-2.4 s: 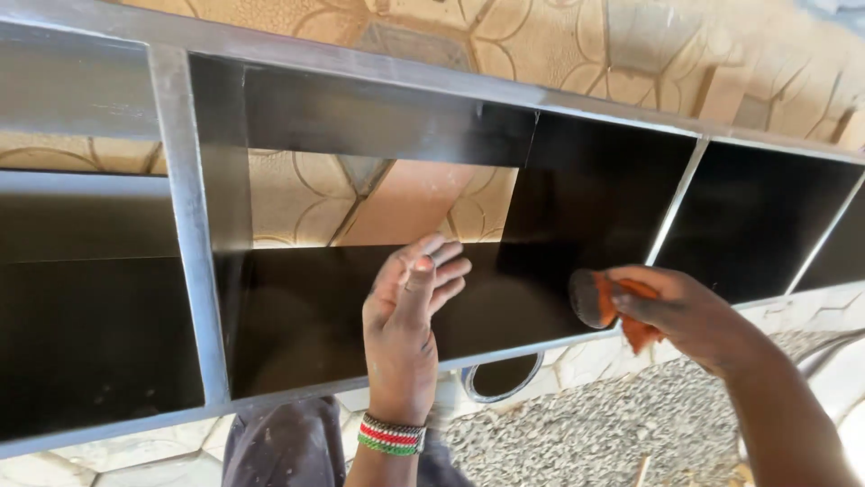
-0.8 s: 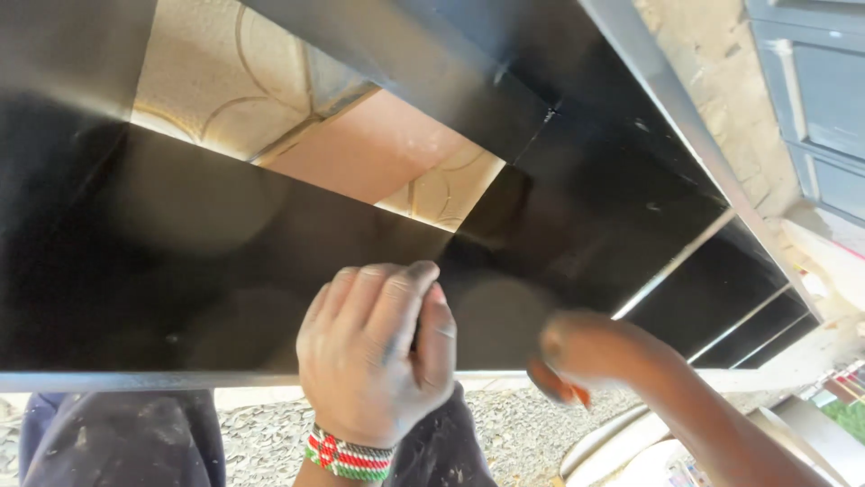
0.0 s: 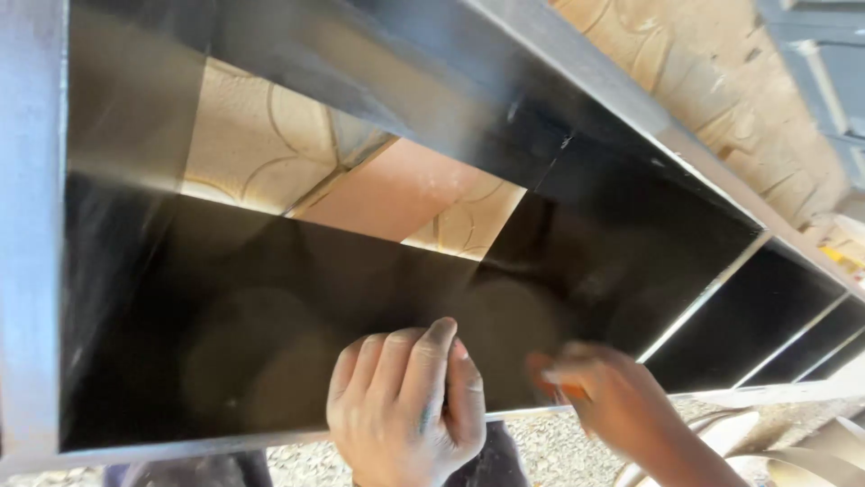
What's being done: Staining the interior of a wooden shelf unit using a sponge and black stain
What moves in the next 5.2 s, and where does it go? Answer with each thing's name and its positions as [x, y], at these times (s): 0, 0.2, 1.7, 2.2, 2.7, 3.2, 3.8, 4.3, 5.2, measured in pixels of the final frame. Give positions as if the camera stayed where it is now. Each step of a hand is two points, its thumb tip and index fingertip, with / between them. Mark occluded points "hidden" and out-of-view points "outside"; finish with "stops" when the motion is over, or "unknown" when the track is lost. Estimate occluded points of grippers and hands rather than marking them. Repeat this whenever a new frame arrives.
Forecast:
stain-soaked sponge with orange cloth: [551, 377] [467, 259] [420, 249] [472, 283] [544, 404] [519, 348] [434, 416] [401, 389] [416, 429]
left hand: [453, 347]/[450, 328] [458, 353]/[456, 333] [461, 398]/[458, 365] [456, 387]/[453, 361] [447, 391]/[444, 366] [468, 389]/[462, 381] outside outside/[398, 483] [391, 470]/[387, 477]
right hand: [548, 372]/[550, 389] [462, 267]/[465, 276] [431, 256]/[414, 235] [473, 290]/[476, 279] [562, 417]/[542, 430] [536, 374]/[529, 374] [437, 420]/[433, 403] [402, 387]/[405, 381] [434, 417]/[433, 429]

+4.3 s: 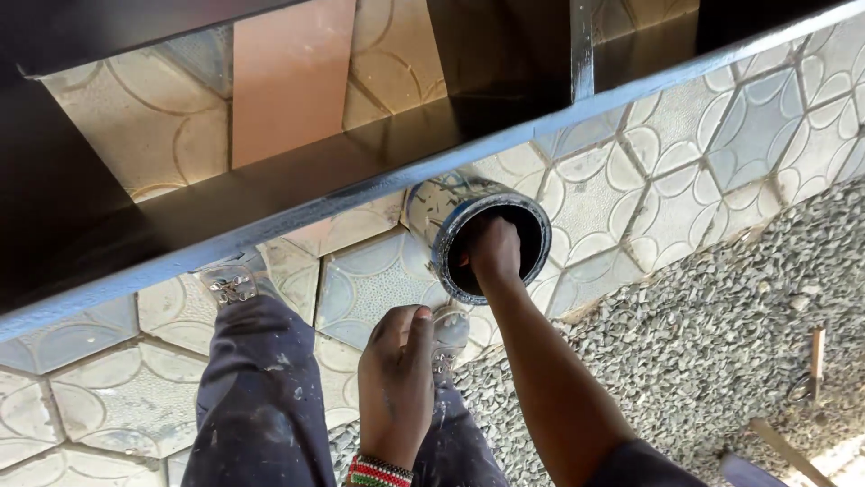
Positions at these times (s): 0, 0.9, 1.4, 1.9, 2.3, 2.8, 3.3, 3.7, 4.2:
stain-soaked sponge with orange cloth: [468, 260] [482, 279] [468, 297] [460, 287] [480, 325] [368, 119] [324, 107] [384, 135] [347, 155]
left hand: [419, 314]/[434, 317] [389, 298]/[409, 313] [365, 297]/[393, 313] [345, 296]/[375, 300] [321, 283]/[333, 357] outside outside/[12, 136] outside/[16, 121] outside
right hand: [467, 257]/[467, 251] [496, 259]/[498, 269] [486, 281]/[468, 282] [477, 289]/[459, 276] [496, 332]/[459, 307] [355, 125]/[361, 140] [332, 97]/[325, 116] [410, 134]/[358, 137] [356, 162]/[355, 167]

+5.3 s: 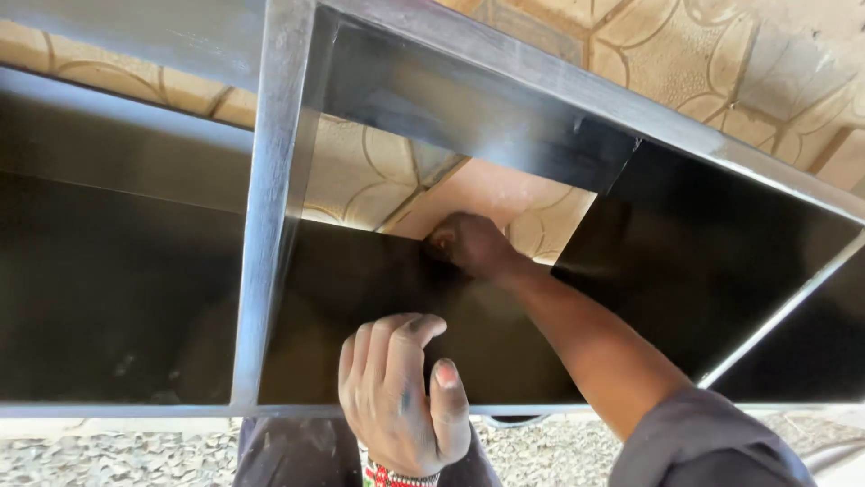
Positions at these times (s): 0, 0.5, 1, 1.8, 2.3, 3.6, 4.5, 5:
stain-soaked sponge with orange cloth: [441, 243] [410, 233] [559, 478] [489, 377] [508, 397] [468, 314] [396, 279] [386, 263]
left hand: [443, 368]/[442, 325] [437, 373]/[432, 329] outside [521, 470]/[506, 433] [500, 444]/[488, 420] outside [657, 470]/[676, 447] [575, 421]/[592, 406]
right hand: [447, 246]/[430, 247] [412, 248]/[414, 243] [575, 484]/outside [491, 372]/[485, 377] [516, 404]/[510, 396] [465, 304]/[448, 299] [401, 280]/[398, 275] [400, 272]/[390, 269]

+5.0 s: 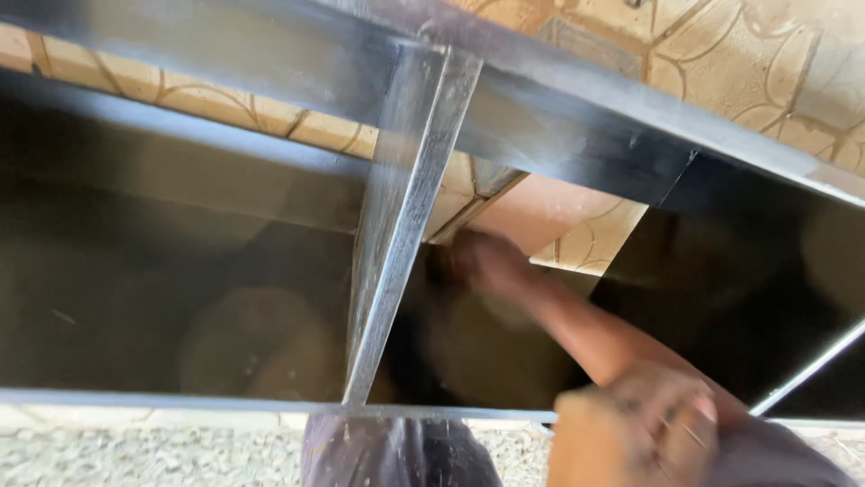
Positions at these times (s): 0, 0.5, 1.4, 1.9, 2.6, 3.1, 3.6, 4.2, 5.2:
stain-soaked sponge with orange cloth: [451, 261] [431, 241] [398, 232] [396, 250] [398, 389] [685, 450] [420, 429] [492, 418] [384, 425]
left hand: [697, 407]/[707, 395] [688, 373]/[696, 370] [653, 341]/[650, 328] [690, 340]/[681, 331] [183, 334]/[241, 306] [352, 399]/[378, 369] [458, 482]/[459, 430] [644, 481]/[604, 419] outside
right hand: [465, 271]/[456, 267] [445, 258]/[420, 243] [394, 244]/[384, 231] [417, 266]/[386, 259] [412, 410]/[416, 415] [666, 453]/[655, 436] [417, 458]/[427, 415] [502, 434]/[499, 413] [391, 440]/[383, 422]

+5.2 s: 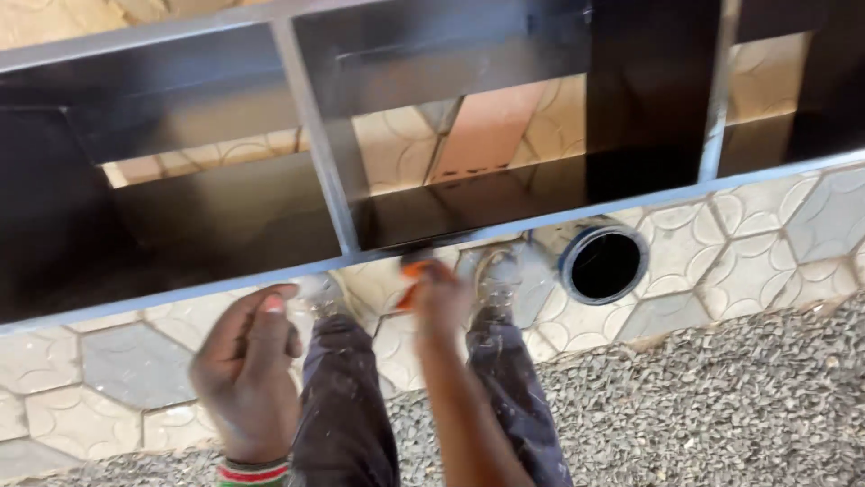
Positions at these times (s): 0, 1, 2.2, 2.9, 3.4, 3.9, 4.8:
stain-soaked sponge with orange cloth: [415, 275] [491, 204] [590, 265] [602, 283] [705, 236] [364, 266] [618, 184]
left hand: [273, 303]/[290, 292] [372, 311]/[387, 305] [572, 290]/[567, 281] [549, 274]/[552, 273] [529, 267]/[536, 267] [285, 279]/[328, 308] [301, 224]/[348, 245]
right hand: [424, 284]/[414, 273] [474, 228]/[473, 233] [592, 262]/[582, 264] [615, 274]/[613, 284] [711, 244]/[706, 231] [371, 295]/[362, 266] [613, 181]/[620, 198]

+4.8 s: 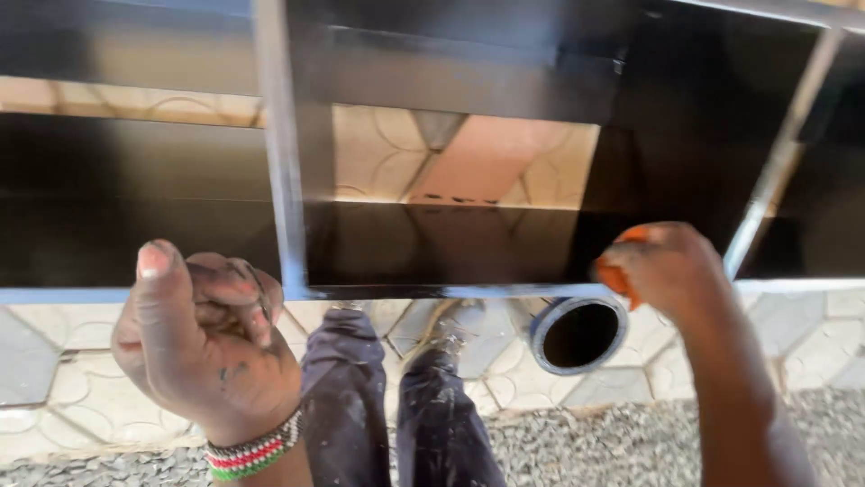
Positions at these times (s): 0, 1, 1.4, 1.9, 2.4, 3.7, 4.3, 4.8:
stain-soaked sponge with orange cloth: [619, 268] [735, 315] [787, 179] outside [831, 158] [562, 323] [570, 340] [560, 350]
left hand: [160, 257]/[244, 298] [633, 374]/[631, 405] [750, 287]/[749, 277] [737, 213]/[737, 213] [712, 232]/[713, 237] [565, 380]/[545, 339] [547, 356]/[530, 332] [539, 347]/[527, 329]
right hand: [613, 262]/[619, 285] [729, 325]/[737, 308] [796, 182]/[797, 198] outside [842, 164]/[825, 158] [568, 319]/[549, 324] [580, 338]/[574, 331] [577, 346]/[575, 343]

